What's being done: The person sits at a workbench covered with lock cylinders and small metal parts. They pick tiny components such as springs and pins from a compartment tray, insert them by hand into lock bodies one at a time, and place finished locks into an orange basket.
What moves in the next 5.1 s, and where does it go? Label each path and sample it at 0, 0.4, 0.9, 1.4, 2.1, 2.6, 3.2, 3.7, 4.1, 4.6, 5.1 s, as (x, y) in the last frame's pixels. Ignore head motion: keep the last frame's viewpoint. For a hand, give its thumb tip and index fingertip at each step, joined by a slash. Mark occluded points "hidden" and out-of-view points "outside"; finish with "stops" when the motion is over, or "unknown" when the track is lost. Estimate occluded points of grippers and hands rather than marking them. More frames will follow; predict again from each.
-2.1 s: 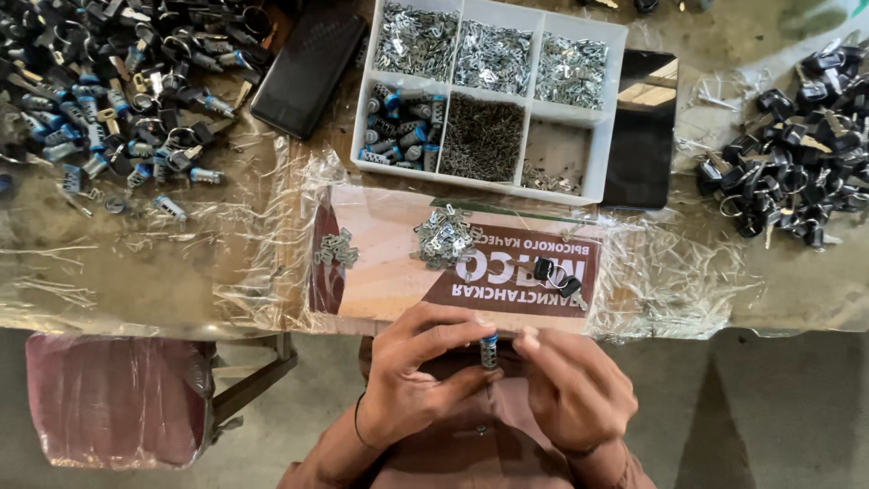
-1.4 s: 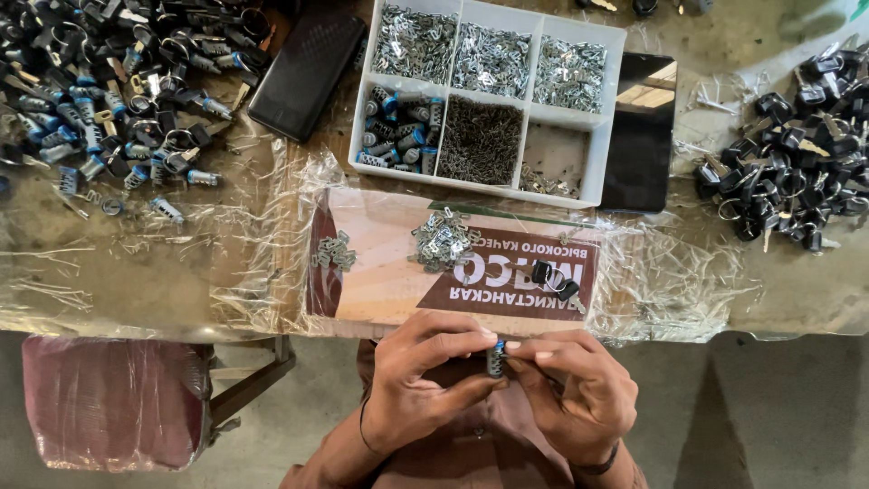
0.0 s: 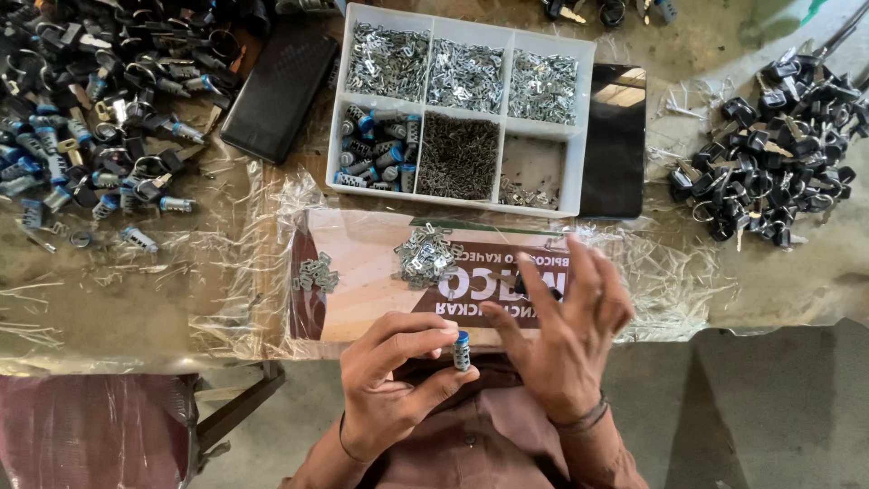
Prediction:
blue-capped metal lock cylinder: (462, 350) (460, 351) (483, 364) (483, 368) (491, 370) (304, 361) (406, 358) (453, 368) (461, 362) (427, 351) (458, 364)
left hand: (469, 371)/(452, 334) (466, 370)/(449, 336) (485, 384)/(474, 345) (485, 390)/(471, 347) (491, 388)/(482, 356) (329, 378)/(272, 347) (420, 379)/(393, 342) (458, 391)/(441, 349) (462, 379)/(450, 345) (437, 371)/(415, 335) (465, 387)/(446, 347)
right hand: (487, 307)/(527, 260) (468, 345)/(482, 299) (508, 395)/(513, 387) (518, 371)/(522, 364) (501, 383)/(504, 354) (356, 342)/(359, 281) (475, 365)/(473, 354) (474, 378)/(489, 372) (481, 367)/(502, 378) (450, 350)/(465, 300) (502, 374)/(502, 362)

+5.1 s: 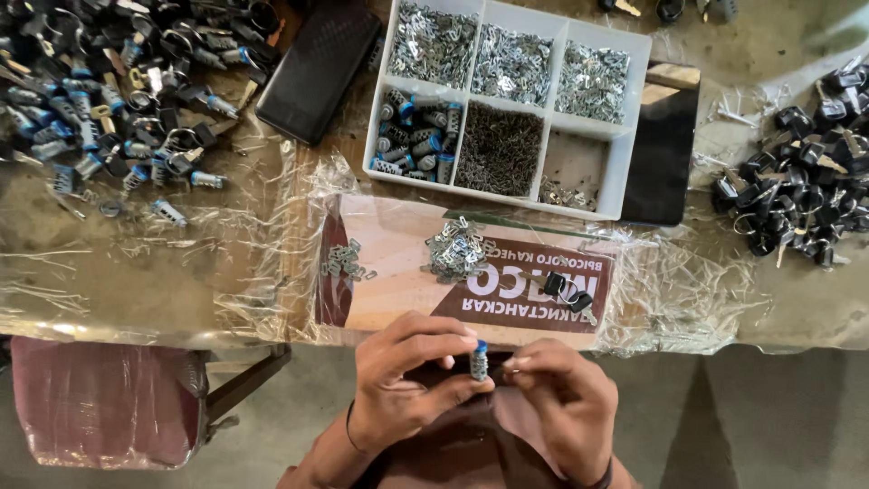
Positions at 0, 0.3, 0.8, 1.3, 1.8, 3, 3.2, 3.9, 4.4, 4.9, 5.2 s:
blue-capped metal lock cylinder: (479, 361) (485, 368) (497, 373) (501, 373) (297, 346) (479, 356) (482, 356) (492, 338) (477, 304) (504, 310) (492, 315)
black-headed keys on a ring: (568, 292) (568, 292) (568, 292) (568, 292) (568, 292) (568, 292) (568, 292) (568, 292) (536, 313) (552, 322) (548, 333)
left hand: (484, 384)/(469, 344) (490, 385)/(475, 347) (500, 386)/(488, 355) (504, 390)/(494, 358) (325, 362)/(269, 332) (484, 376)/(470, 337) (486, 372)/(475, 334) (481, 350)/(493, 324) (478, 316)/(480, 294) (488, 315)/(494, 300) (483, 317)/(492, 306)
right hand: (518, 373)/(520, 360) (503, 375)/(515, 372) (510, 381)/(521, 378) (512, 378)/(515, 347) (383, 334)/(395, 279) (503, 369)/(536, 367) (502, 364)/(541, 373) (533, 323)/(544, 313) (535, 310)/(548, 303) (543, 316)/(563, 315) (536, 323)/(564, 328)

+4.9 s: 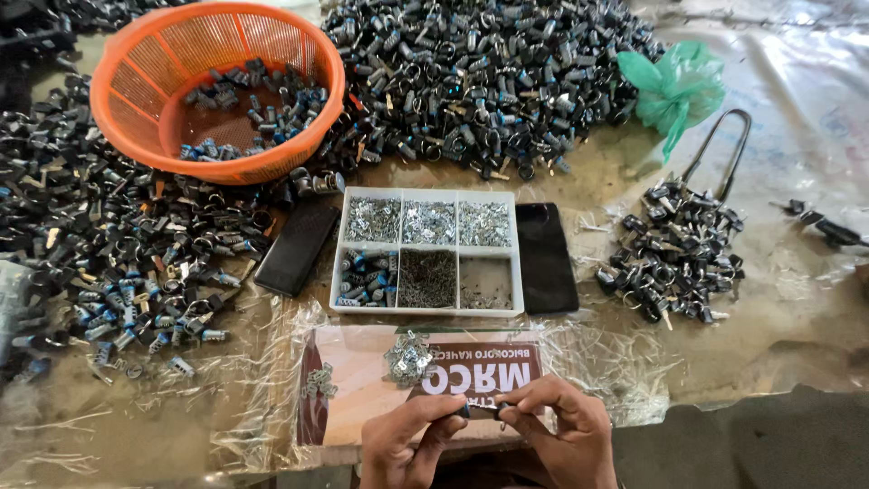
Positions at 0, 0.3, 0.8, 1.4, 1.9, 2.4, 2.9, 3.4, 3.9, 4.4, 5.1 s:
black-headed keys on a ring: (505, 410) (502, 420) (498, 408) (524, 390) hidden hidden hidden hidden hidden hidden hidden
black-headed keys on a ring: hidden hidden hidden hidden hidden hidden (572, 362) (515, 404) (511, 433) (516, 396) (519, 385)
left hand: (455, 417)/(456, 401) (453, 422)/(457, 409) (463, 428)/(453, 411) (417, 411)/(412, 397) (366, 394)/(359, 383) (372, 365)/(365, 349) (479, 400)/(490, 380) (489, 417)/(497, 403) (487, 423)/(489, 414) (359, 280)/(368, 261) (354, 272)/(363, 262)
right hand: (509, 414)/(524, 408) (503, 421)/(526, 419) (496, 418)/(502, 406) (518, 353)/(525, 353) (575, 291)/(593, 257) (613, 241)/(622, 227) (597, 364)/(597, 354) (532, 425)/(540, 391) (524, 428)/(519, 417) (513, 394)/(508, 378) (529, 401)/(536, 390)

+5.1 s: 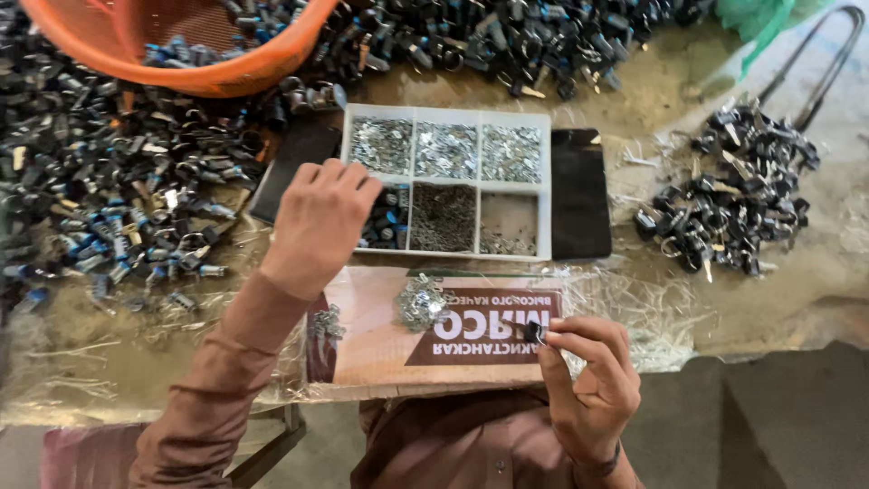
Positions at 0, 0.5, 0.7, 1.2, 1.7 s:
blue-capped metal lock cylinder: hidden (472, 322) (473, 305) (461, 287) (411, 211)
left hand: (360, 204)/(369, 193) (443, 333)/(441, 317) (447, 312)/(453, 284) (465, 296)/(461, 257) (418, 229)/(408, 189)
right hand: (544, 349)/(553, 339) (495, 322)/(488, 295) (486, 319)/(488, 307) (470, 301)/(474, 283) (434, 216)/(435, 198)

